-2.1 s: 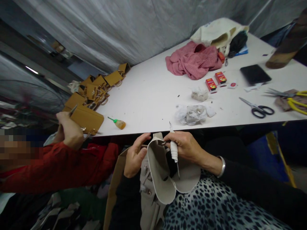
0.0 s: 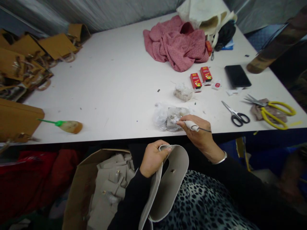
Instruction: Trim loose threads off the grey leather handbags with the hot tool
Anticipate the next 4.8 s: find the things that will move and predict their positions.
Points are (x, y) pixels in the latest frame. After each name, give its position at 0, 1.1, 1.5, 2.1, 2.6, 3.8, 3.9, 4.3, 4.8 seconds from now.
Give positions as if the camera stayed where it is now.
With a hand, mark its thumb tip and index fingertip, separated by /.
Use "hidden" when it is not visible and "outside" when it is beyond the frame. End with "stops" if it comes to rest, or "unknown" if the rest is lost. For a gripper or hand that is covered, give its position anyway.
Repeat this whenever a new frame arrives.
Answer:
grey leather handbag: (166, 185) (166, 192) (166, 185) (162, 184) (162, 187) (162, 189) (162, 190) (165, 190) (167, 202)
white hot trimming tool: (192, 126) (199, 139) (205, 138) (192, 120) (195, 125) (191, 141) (191, 157) (210, 149) (192, 167)
left hand: (172, 149)/(171, 149) (176, 153)/(176, 154) (172, 149)/(171, 151) (166, 144)/(162, 145) (166, 145)/(162, 145) (167, 145)/(163, 144) (167, 145)/(163, 145) (171, 146)/(167, 146) (177, 157)/(176, 159)
right hand: (176, 124)/(179, 124) (182, 139)/(181, 147) (190, 134)/(185, 139) (178, 119)/(180, 121) (183, 125)/(178, 133) (173, 143)/(171, 144) (170, 155)/(169, 152) (192, 138)/(185, 134) (171, 169)/(179, 156)

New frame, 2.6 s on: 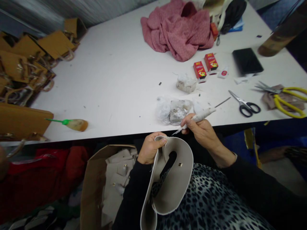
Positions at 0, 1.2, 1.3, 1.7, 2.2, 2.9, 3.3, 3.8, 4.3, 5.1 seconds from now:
grey leather handbag: (167, 180) (167, 182) (167, 182) (170, 182) (173, 194) outside (172, 203) (168, 192) (168, 172) (156, 159)
white hot trimming tool: (200, 117) (195, 134) (196, 150) (216, 141) (197, 160) (218, 201) (208, 178) (200, 169) (203, 159) (184, 167)
left hand: (169, 139)/(166, 139) (170, 139)/(167, 139) (170, 139)/(167, 139) (175, 140)/(171, 140) (182, 150)/(180, 153) (195, 187)/(199, 192) (94, 212)/(105, 210) outside/(174, 223) (155, 204)/(158, 204) (135, 161)/(133, 153)
right hand: (186, 118)/(182, 126) (177, 136)/(175, 138) (174, 149)/(173, 146) (197, 131)/(189, 127) (175, 162)/(183, 150) (189, 198)/(198, 185) (184, 173)/(193, 171) (178, 167)/(188, 164) (186, 156)/(192, 158) (176, 160)/(180, 163)

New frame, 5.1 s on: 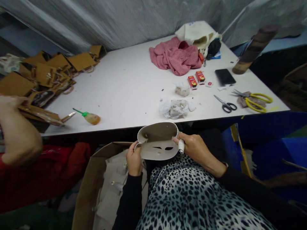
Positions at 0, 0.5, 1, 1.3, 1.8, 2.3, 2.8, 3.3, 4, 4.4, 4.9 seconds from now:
grey leather handbag: (158, 142) (155, 142) (119, 181) (155, 173) (151, 170) (152, 175) (153, 169) (159, 153) (161, 146) (164, 150) (166, 152)
white hot trimming tool: (181, 145) (198, 143) (222, 139) (197, 131) (179, 133) (177, 137) (179, 135) (200, 111) (188, 110) (199, 105) (195, 113)
left hand: (141, 146)/(139, 141) (132, 138)/(133, 138) (124, 118)/(123, 126) (171, 128)/(171, 132) (163, 125)/(164, 129) (159, 129)/(159, 133) (163, 132)/(161, 135) (167, 125)/(167, 127) (169, 123)/(169, 125) (171, 125)/(171, 127) (174, 126)/(173, 127)

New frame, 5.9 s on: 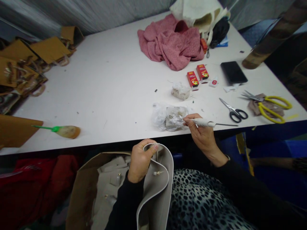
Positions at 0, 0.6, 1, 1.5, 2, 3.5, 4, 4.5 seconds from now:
grey leather handbag: (155, 187) (154, 191) (155, 194) (158, 196) (157, 197) (165, 214) (163, 210) outside
white hot trimming tool: (202, 122) (182, 117) (206, 126) (187, 130) (184, 132) (214, 178) (220, 183) (252, 200)
left hand: (158, 145)/(157, 147) (158, 146)/(157, 147) (160, 148)/(158, 149) (163, 152)/(162, 151) (163, 151)/(161, 153) (171, 156)/(168, 156) (164, 155)/(161, 151) (168, 161)/(161, 153)
right hand: (186, 120)/(184, 121) (172, 119)/(176, 121) (182, 124)/(180, 127) (171, 136)/(170, 144) (166, 140)/(167, 145) (192, 158)/(188, 158) (194, 162)/(192, 161) (233, 176)/(221, 171)

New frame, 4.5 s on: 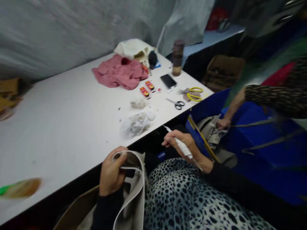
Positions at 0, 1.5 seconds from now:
grey leather handbag: (131, 192) (221, 151)
white hot trimming tool: (183, 148) (251, 149)
left hand: (130, 152)/(127, 151) (157, 149)/(158, 150)
right hand: (168, 139)/(166, 141) (224, 137)/(220, 130)

